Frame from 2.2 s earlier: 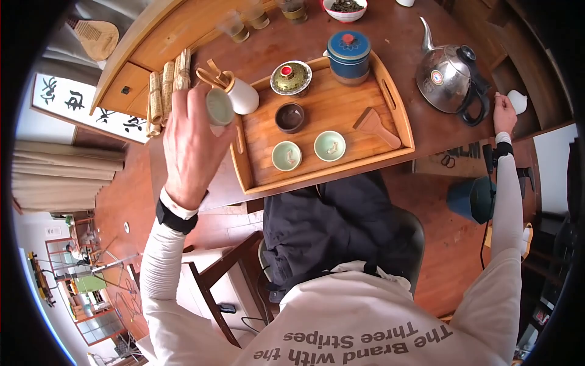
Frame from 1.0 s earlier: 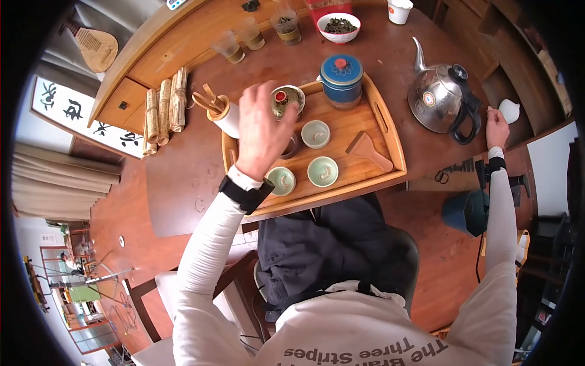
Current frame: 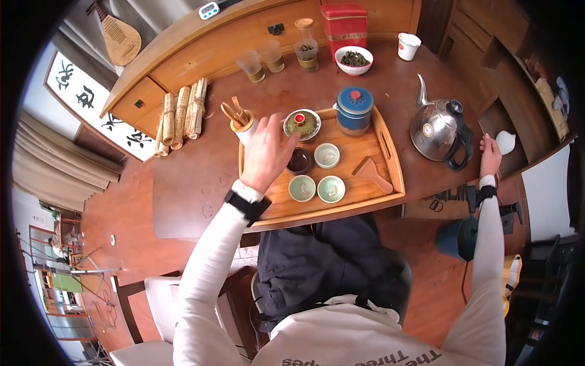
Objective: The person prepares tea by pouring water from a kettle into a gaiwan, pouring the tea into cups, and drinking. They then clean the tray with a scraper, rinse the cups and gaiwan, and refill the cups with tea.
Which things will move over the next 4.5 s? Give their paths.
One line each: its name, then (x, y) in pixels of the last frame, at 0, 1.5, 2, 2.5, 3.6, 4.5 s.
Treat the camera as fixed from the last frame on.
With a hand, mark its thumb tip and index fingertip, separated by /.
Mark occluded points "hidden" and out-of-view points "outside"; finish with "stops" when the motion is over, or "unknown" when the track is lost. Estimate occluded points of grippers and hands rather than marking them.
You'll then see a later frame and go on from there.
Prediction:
olive gaiwan lid with red knob: (302, 123) (262, 193) stops
steel gooseneck kettle: (438, 131) (375, 69) (345, 91) (318, 94) (309, 94) (417, 71)
left hand: (296, 134)/(283, 119) (263, 202)/(254, 196) stops
right hand: (486, 134)/(484, 138) (388, 11)/(397, 29) (295, 69)/(326, 56) (250, 99)/(282, 63) (251, 104)/(267, 67) (462, 34)/(464, 49)

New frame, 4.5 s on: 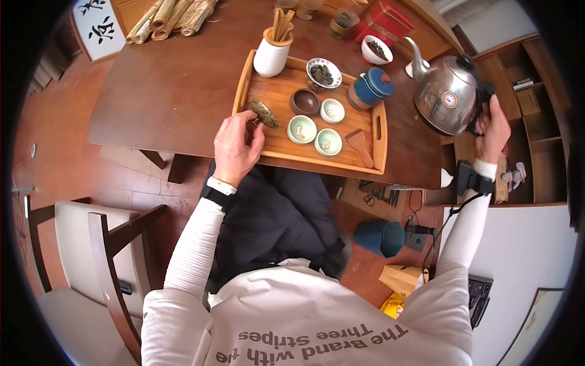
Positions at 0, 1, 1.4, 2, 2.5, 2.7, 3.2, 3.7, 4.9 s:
olive gaiwan lid with red knob: (262, 113) (275, 109) (336, 69) (332, 74) (333, 74) (334, 72) (332, 71) (329, 75) (403, 67)
patterned gaiwan bowl: (323, 75) (323, 75) (323, 75) (323, 75) (323, 75) (323, 75) (320, 75) (317, 78) (376, 70)
steel gooseneck kettle: (449, 95) (436, 155) stops
blue teapot lid with red knob: (379, 82) (379, 82) (379, 82) (388, 78) (359, 142) stops
left hand: (259, 126)/(255, 115) (268, 119)/(265, 106) (336, 63)/(331, 57) (331, 68)/(331, 58) (330, 90)/(338, 65) (333, 89)/(339, 61) (333, 91)/(331, 65) (327, 69)/(326, 64) (388, 71)/(408, 74)
right hand: (492, 98)/(485, 105) (471, 184)/(466, 180) (392, 83)/(399, 75) (394, 76)/(399, 73) (364, 144)/(370, 141) (384, 136)/(386, 133) (405, 150)/(404, 153) stops

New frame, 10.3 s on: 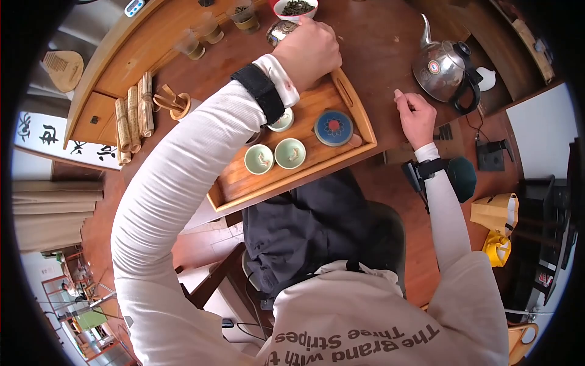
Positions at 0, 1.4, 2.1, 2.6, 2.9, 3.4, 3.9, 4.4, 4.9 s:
patterned gaiwan bowl: (280, 34) (281, 35) (281, 35) (281, 35) (281, 35) (281, 35) (281, 35) (259, 57) (237, 83)
left hand: (312, 51)/(315, 49) (309, 54)/(313, 48) (310, 55)/(313, 53) (310, 53)/(314, 50) (311, 53)/(315, 50) (309, 54)/(314, 50) (309, 53)/(313, 50) (294, 45)/(307, 38) (243, 104)/(216, 94)

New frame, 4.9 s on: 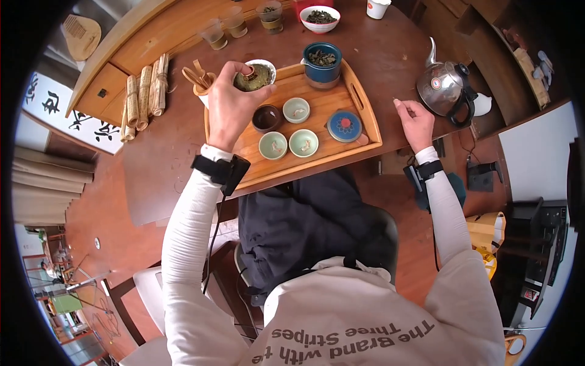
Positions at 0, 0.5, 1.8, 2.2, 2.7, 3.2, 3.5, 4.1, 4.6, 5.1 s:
olive gaiwan lid with red knob: (252, 78) (260, 86) (259, 87) (260, 87) (260, 86) (224, 126) (226, 145) (225, 150) stops
patterned gaiwan bowl: (260, 74) (268, 83) stops
steel gooseneck kettle: (444, 89) (444, 89) (444, 89) (444, 89) (444, 89) (439, 85) (448, 77) (309, 40) (244, 89) (214, 94)
blue teapot lid with red knob: (345, 125) (343, 126) (320, 55) stops
left hand: (272, 88)/(248, 75) (276, 94)/(254, 82) (259, 87)/(253, 82) (259, 84)/(253, 82) (256, 82)/(250, 81) (216, 123)/(213, 126) (218, 147)/(219, 148) (219, 149)/(214, 154) (222, 151)/(217, 156) (225, 152)/(218, 157)
right hand: (397, 102)/(399, 106) (342, 129)/(346, 120) (315, 51)/(322, 45) (317, 51)/(323, 43) (479, 94)/(481, 90) (462, 93)/(459, 103) (481, 79)/(479, 86) outside (242, 57)/(256, 29) (211, 70)/(219, 37)

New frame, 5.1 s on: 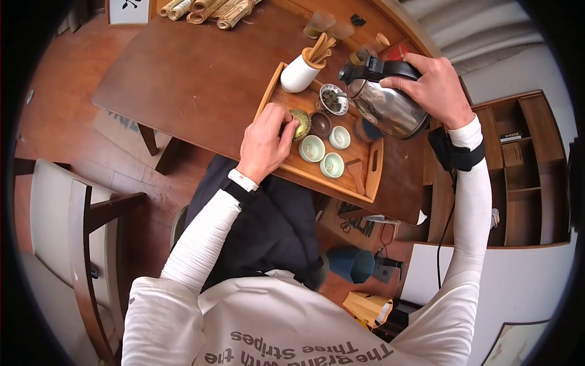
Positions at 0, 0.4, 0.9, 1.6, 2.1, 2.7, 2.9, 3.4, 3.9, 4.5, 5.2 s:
olive gaiwan lid with red knob: (299, 124) (299, 124) (301, 125) (301, 125) (343, 100) (343, 102) (342, 103) (342, 102) (342, 102) (340, 101) (411, 111)
steel gooseneck kettle: (388, 102) (385, 99) (396, 109) (434, 142) (425, 195) (417, 199) (416, 199) (432, 202) stops
blue teapot lid with red knob: (385, 120) (385, 120) (385, 120) (385, 120) (385, 120) (385, 120) (385, 120) (385, 120) (388, 116) (356, 173) (352, 173)
left hand: (296, 123)/(288, 121) (296, 122)/(288, 121) (297, 124)/(289, 123) (299, 122)/(292, 121) (345, 98)/(337, 94) (344, 101)/(340, 95) (343, 100)/(339, 95) (345, 116)/(341, 95) (341, 119)/(339, 95) (341, 117)/(340, 94) (396, 115)/(409, 118)
right hand: (385, 81)/(405, 73) (378, 81)/(398, 71) (387, 86)/(405, 77) (461, 139)/(462, 142) (438, 203)/(433, 207) (421, 214)/(418, 214) (418, 216)/(417, 215) (413, 169)/(416, 168) (397, 116)/(399, 113) (376, 170)/(380, 168) (390, 185)/(386, 190)

